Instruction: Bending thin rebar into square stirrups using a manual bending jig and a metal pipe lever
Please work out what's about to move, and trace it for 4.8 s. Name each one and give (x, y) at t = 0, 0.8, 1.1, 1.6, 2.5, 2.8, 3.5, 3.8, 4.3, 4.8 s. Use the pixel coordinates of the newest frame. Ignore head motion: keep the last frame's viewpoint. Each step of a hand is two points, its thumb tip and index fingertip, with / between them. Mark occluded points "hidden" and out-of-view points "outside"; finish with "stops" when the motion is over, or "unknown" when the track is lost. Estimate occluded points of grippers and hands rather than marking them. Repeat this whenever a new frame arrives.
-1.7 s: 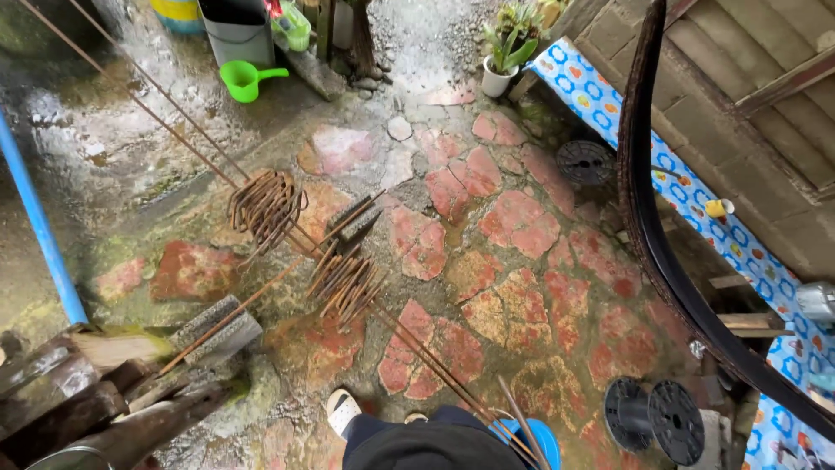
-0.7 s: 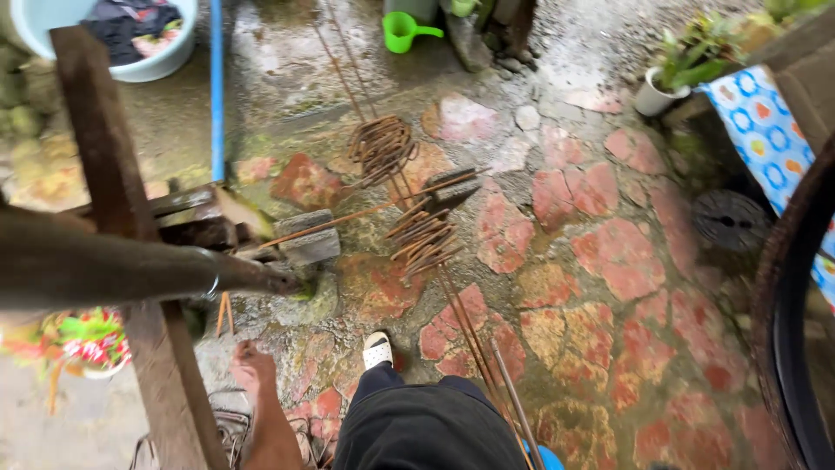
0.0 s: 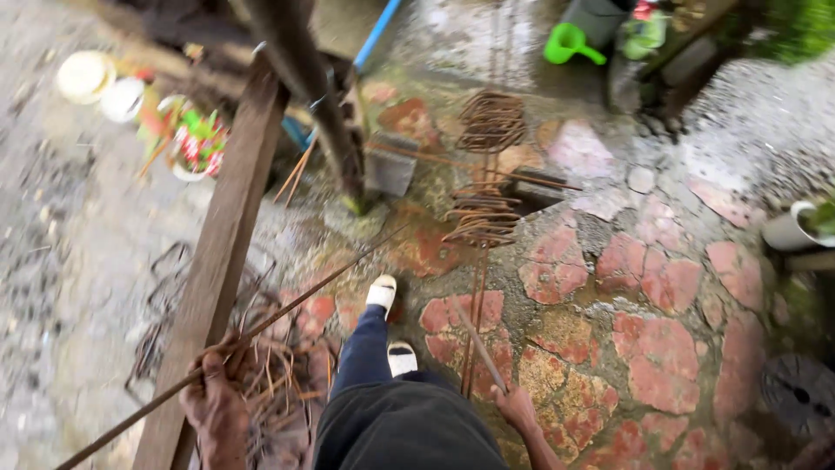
ribbed rebar rod: (228, 355) outside outside outside outside outside outside outside outside outside
metal pipe lever: (493, 369) hidden hidden hidden (210, 423) (171, 469) outside outside outside outside
left hand: (214, 352)/(222, 349) outside outside outside outside outside outside outside outside outside

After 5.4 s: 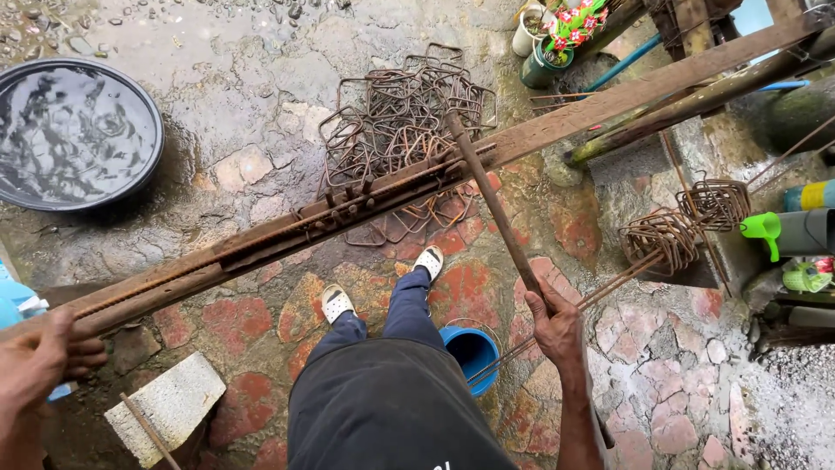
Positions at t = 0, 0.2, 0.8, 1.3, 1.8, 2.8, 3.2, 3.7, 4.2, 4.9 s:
ribbed rebar rod: (183, 270) (183, 272) (187, 272) (207, 260) (210, 255) (225, 251) (227, 250) (234, 243) (269, 233) (273, 232)
metal pipe lever: (528, 274) (528, 275) (524, 271) (533, 278) (559, 282) (542, 280) (540, 276) (588, 229) (628, 159) (627, 118)
left hand: (70, 307)/(96, 335) (138, 265)/(138, 268) (395, 191)/(400, 189) (391, 191)/(390, 190) (390, 191)/(387, 192) (388, 189)/(389, 184) (389, 193)/(387, 187) (393, 190)/(388, 188) (392, 189)/(392, 186) (398, 183)/(395, 182)
right hand: (526, 296)/(538, 275) (528, 297)/(538, 277) (527, 296)/(537, 279) (534, 299)/(536, 299) (558, 302)/(559, 304) (535, 299)/(546, 302) (534, 294)/(536, 307) (597, 251)/(597, 258) (646, 167)/(641, 160) (647, 120)/(639, 109)

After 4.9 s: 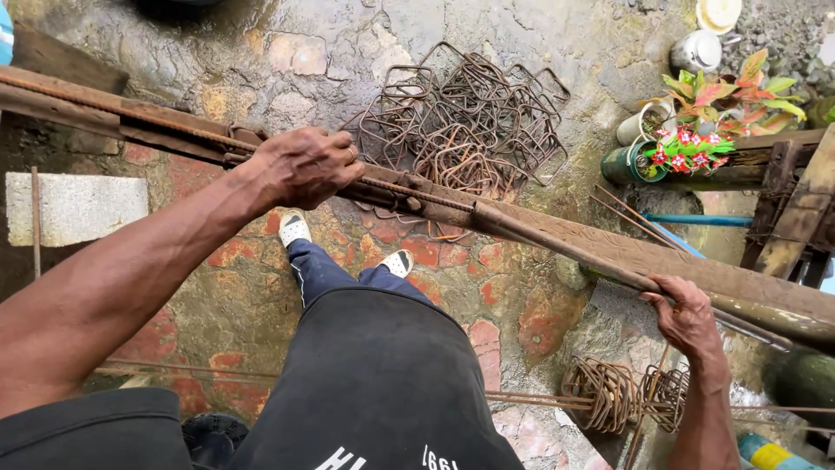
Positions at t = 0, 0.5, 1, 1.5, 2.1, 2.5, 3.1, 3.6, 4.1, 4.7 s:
metal pipe lever: (629, 277) (629, 270) (626, 260) (634, 260) (659, 280) (645, 277) (628, 262) (598, 248) stops
right hand: (644, 294)/(646, 279) (651, 292)/(648, 277) (642, 277)/(643, 267) (649, 276)/(648, 263) (672, 301)/(678, 287) (658, 293)/(664, 279) (641, 279)/(648, 265) (616, 260)/(618, 250) (611, 265)/(617, 248) (608, 270)/(627, 248)

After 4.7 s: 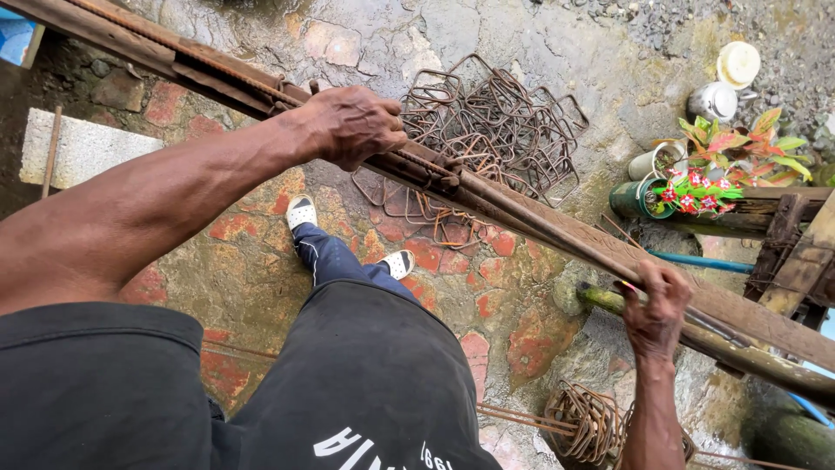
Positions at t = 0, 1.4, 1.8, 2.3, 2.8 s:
ribbed rebar rod: (228, 70) (248, 69) (256, 74) stops
metal pipe lever: (607, 262) (596, 248) stops
left hand: (378, 147)/(382, 141) (382, 137)/(386, 141) (382, 134)/(384, 142) (379, 135)/(386, 143) (374, 130)/(384, 142)
right hand: (618, 284)/(641, 263) (702, 322)/(711, 323) (701, 322)/(706, 322) (710, 328)/(709, 321) (709, 326)/(708, 320)

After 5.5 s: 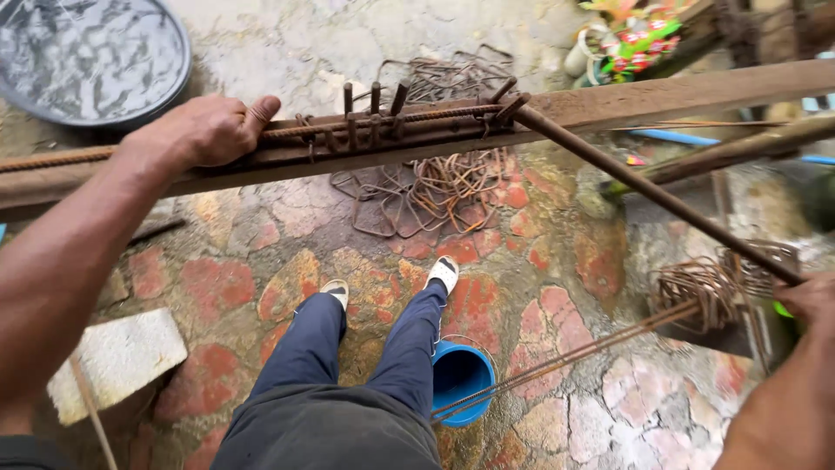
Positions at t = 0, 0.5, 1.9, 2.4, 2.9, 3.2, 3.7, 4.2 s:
ribbed rebar rod: (196, 141) (157, 153) (288, 149) (121, 184) (129, 195) (138, 195) (168, 188) (158, 190)
metal pipe lever: hidden (640, 292) hidden hidden (489, 340) (499, 384) (485, 352) (390, 334)
left hand: (281, 101)/(236, 150) (284, 109)/(255, 155) (281, 130)/(252, 169) (280, 177)/(251, 180) (295, 162)/(266, 170) (294, 161)/(260, 144) (314, 197)/(293, 144) (328, 191)/(287, 145)

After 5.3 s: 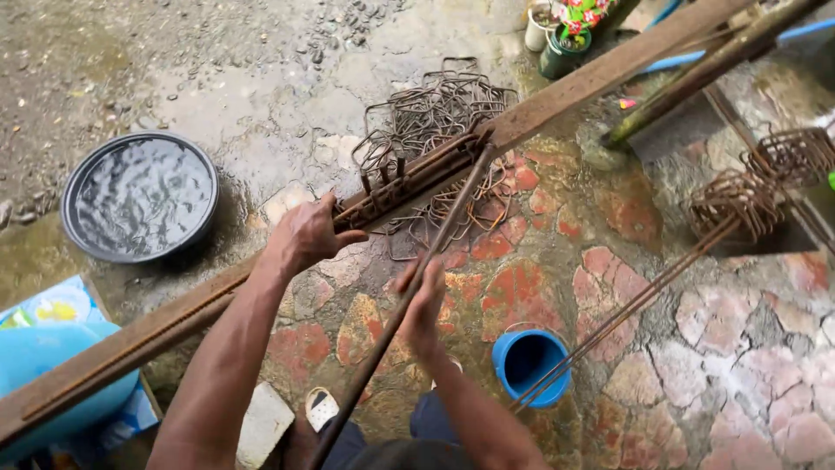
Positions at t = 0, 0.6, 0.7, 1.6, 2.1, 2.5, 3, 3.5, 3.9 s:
ribbed rebar rod: (267, 268) (266, 263) (268, 268) (284, 248) (338, 150) (342, 168) (266, 79) (255, 189) (269, 186)
metal pipe lever: (402, 307) (406, 295) (406, 300) (416, 284) (455, 220) (516, 178) (585, 123) (642, 99) (683, 114)
left hand: (370, 235)/(332, 216) (374, 230)/(338, 202) (373, 227)/(341, 182) (381, 172)/(356, 172) (347, 170)/(347, 161) (353, 172)/(361, 163) (270, 93)/(295, 95) (156, 211)/(165, 192) (119, 234)/(142, 248)
right hand: (438, 257)/(413, 265) (460, 189)/(443, 213) (455, 186)/(443, 215) (455, 165)/(458, 203) (453, 153)/(466, 201) (508, 182)/(493, 173) (567, 122)/(589, 144) (618, 93)/(645, 106) (644, 103)/(657, 120)

